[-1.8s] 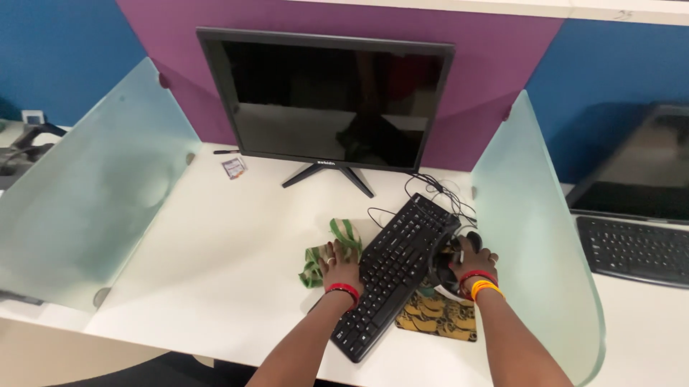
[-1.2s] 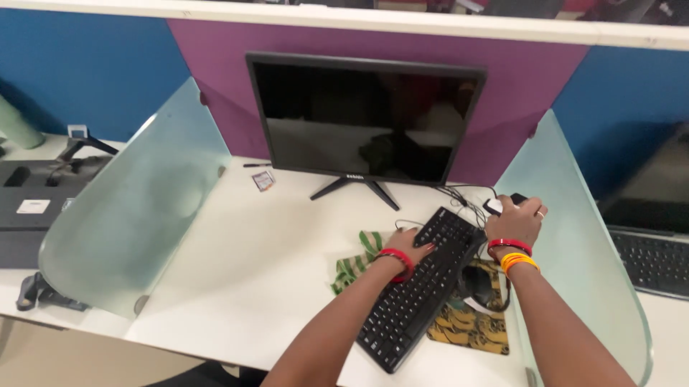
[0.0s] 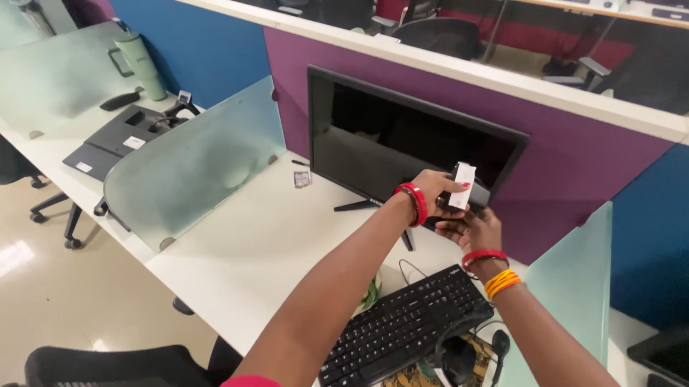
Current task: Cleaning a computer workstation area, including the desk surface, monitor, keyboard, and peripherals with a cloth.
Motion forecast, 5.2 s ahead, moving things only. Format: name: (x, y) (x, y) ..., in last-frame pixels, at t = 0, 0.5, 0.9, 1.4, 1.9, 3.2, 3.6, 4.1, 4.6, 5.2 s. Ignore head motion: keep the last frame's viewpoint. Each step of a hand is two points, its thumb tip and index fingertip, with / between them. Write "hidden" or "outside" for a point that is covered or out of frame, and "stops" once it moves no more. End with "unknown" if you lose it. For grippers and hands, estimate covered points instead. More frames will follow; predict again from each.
black webcam with white label: (462, 188) (494, 161) (515, 120) (443, 104) (421, 102) (428, 104) (426, 102) stops
left hand: (464, 188)/(464, 186) (495, 153)/(497, 151) (512, 123)/(502, 120) (439, 104)/(431, 105) (414, 97)/(407, 102) (420, 85)/(412, 93) (419, 85)/(410, 93) (419, 87)/(411, 96) (416, 84)/(409, 93) (420, 79)/(413, 89)
right hand: (465, 209)/(463, 205) (525, 161)/(530, 136) (545, 97)/(538, 94) (453, 83)/(451, 80) (431, 87)/(435, 94) (443, 98)/(435, 99) (431, 88)/(436, 91) (435, 92)/(433, 92) (429, 85)/(432, 83) (432, 83)/(435, 92)

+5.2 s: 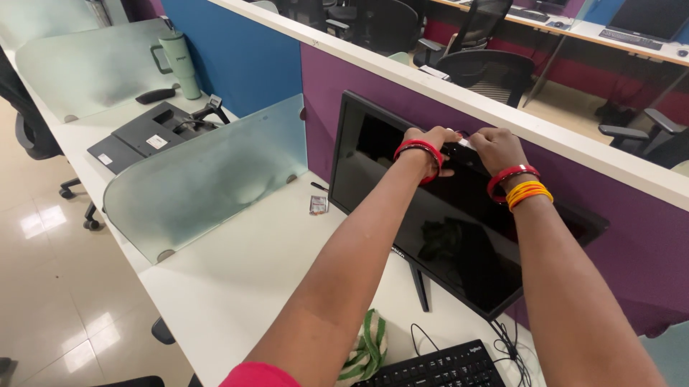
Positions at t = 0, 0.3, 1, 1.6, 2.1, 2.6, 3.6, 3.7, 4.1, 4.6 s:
black webcam with white label: (462, 152) (461, 150) (461, 152) (454, 148) (475, 164) stops
black keyboard: (439, 370) (439, 370) (439, 370) (439, 370) (439, 370) (439, 370) outside outside (305, 366) (294, 322)
green and white striped cloth: (365, 347) (365, 347) (365, 347) (365, 347) (365, 347) (377, 362) outside outside outside outside
left hand: (461, 135)/(450, 142) (462, 134)/(449, 142) (440, 135)/(439, 164) (409, 183)/(413, 195) (398, 263)/(397, 265) (374, 378)/(378, 364) outside/(347, 361) outside/(329, 348) (281, 313)/(253, 284) (257, 235)/(259, 250)
right hand: (474, 137)/(475, 147) (474, 142)/(471, 141) (490, 137)/(489, 149) (472, 152)/(486, 139) (467, 229)/(493, 197) (407, 364)/(431, 344) outside outside outside (426, 385)/outside

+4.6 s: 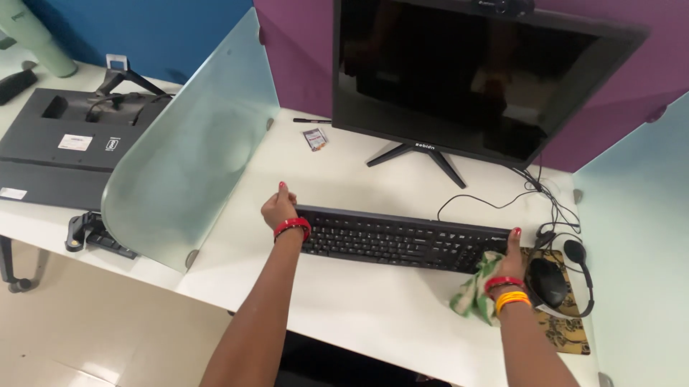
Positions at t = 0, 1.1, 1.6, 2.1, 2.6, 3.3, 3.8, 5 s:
black keyboard: (401, 240) (393, 233) (397, 228) (392, 212) (394, 215) (415, 197) (415, 198) (516, 216)
green and white striped cloth: (477, 290) (468, 281) (471, 277) (457, 267) (457, 294) (468, 297) (475, 302) (682, 279)
black headset with white label: (566, 271) (566, 271) (566, 271) (566, 271) (566, 271) (566, 271) (566, 271) (581, 194)
left hand: (285, 188)/(295, 202) (305, 189)/(309, 203) (312, 181)/(308, 198) (295, 157)/(305, 183) (321, 168)/(319, 178) (358, 229)/(320, 178) (368, 227)/(325, 180) (569, 196)/(555, 184)
right hand: (512, 233)/(506, 249) (501, 224)/(493, 234) (503, 219)/(499, 227) (496, 214)/(493, 224) (473, 246)/(487, 235) (462, 255)/(506, 228) (483, 256)/(499, 227) outside

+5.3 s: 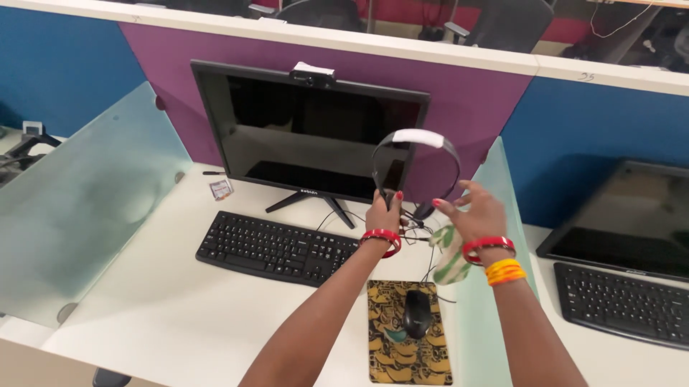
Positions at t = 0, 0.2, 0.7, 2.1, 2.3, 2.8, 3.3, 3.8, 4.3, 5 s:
green and white striped cloth: (451, 254) (431, 246) (451, 234) (460, 239) (461, 239) (464, 241) (461, 239) (454, 246) stops
black headset with white label: (417, 167) (430, 149) (445, 155) (454, 164) (456, 165) (439, 167) (452, 153) (449, 155) (442, 163) (445, 179)
tangle of thin black cables: (416, 229) (416, 229) (415, 242) (428, 241) (432, 242) (425, 235) (432, 231) (440, 225) stops
left hand: (401, 196)/(395, 199) (405, 183)/(398, 184) (401, 206)/(392, 210) (419, 217)/(425, 225) (425, 222)/(436, 225) (371, 222)/(370, 210) (404, 227)/(408, 195) (407, 174)/(411, 177) (399, 162)/(406, 174) (392, 166)/(403, 175)
right hand: (439, 202)/(460, 184) (442, 180)/(446, 179) (469, 179)/(476, 180) (474, 179)/(479, 181) (474, 178)/(480, 180) (470, 183)/(476, 183) (473, 179)/(480, 179) (463, 187)/(468, 188) (463, 189)/(471, 189) (467, 187)/(474, 187)

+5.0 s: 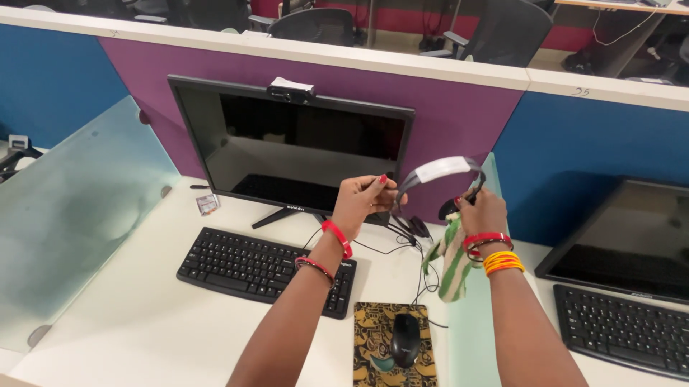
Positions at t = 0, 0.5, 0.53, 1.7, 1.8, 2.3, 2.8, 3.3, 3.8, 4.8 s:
green and white striped cloth: (449, 258) (445, 238) (451, 233) (479, 208) (478, 211) (467, 222) (391, 287) (353, 345) (319, 383) (286, 382)
black headset with white label: (438, 191) (466, 141) (473, 135) (495, 169) (497, 169) (484, 178) (454, 215) stops
black computer mouse: (405, 340) (405, 340) (405, 340) (405, 340) (405, 340) (405, 340) (405, 340) (388, 346) (348, 350) (316, 346)
tangle of thin black cables: (412, 247) (412, 247) (412, 247) (412, 247) (412, 247) (412, 247) (412, 247) (412, 247) (412, 247) (410, 278)
left hand: (382, 177)/(394, 187) (418, 168)/(417, 161) (422, 163)/(422, 155) (450, 190)/(451, 190) (452, 197)/(449, 196) (434, 232)/(427, 212) (384, 308)/(387, 308) (355, 310)/(354, 328) (356, 354)/(361, 344) (328, 350)/(330, 308)
right hand: (461, 199)/(468, 199) (485, 174)/(491, 179) (494, 168)/(500, 174) (536, 195)/(537, 193) (535, 199)/(535, 195) (502, 187)/(498, 186) (434, 270)/(422, 270) (380, 340)/(410, 328) (407, 313)/(395, 310) (434, 265)/(435, 259)

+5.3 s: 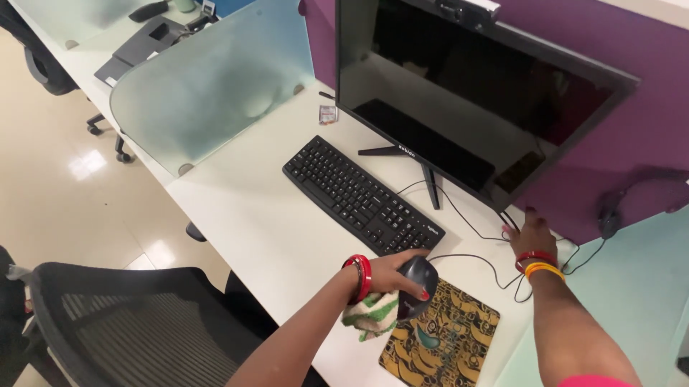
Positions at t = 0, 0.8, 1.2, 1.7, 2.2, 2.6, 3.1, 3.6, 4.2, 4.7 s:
green and white striped cloth: (372, 314) (380, 309) (386, 309) (382, 317) (383, 315) (386, 329) (386, 329) (390, 333) stops
black computer mouse: (416, 286) (425, 283) (431, 283) (428, 291) (426, 288) (429, 300) (427, 299) (429, 302) (426, 299) (426, 305)
tangle of thin black cables: (515, 263) (529, 259) (528, 264) (526, 267) (530, 269) (531, 280) (534, 279) (529, 279) stops
left hand: (421, 300)/(428, 252) (430, 295)/(436, 249) (436, 295)/(440, 250) (434, 304)/(440, 259) (434, 300)/(439, 258) (435, 311)/(439, 269) (434, 309)/(437, 267) (437, 309)/(436, 269) (435, 306)/(433, 266) (433, 311)/(433, 272)
right hand: (507, 226)/(529, 217) (547, 260)/(549, 245) (535, 262)/(537, 260) (528, 251)/(535, 255) (529, 274)/(532, 271) (533, 268)/(545, 262) (531, 281)/(547, 285) (542, 272)/(544, 276) (546, 280)/(547, 285) (542, 275)/(549, 277)

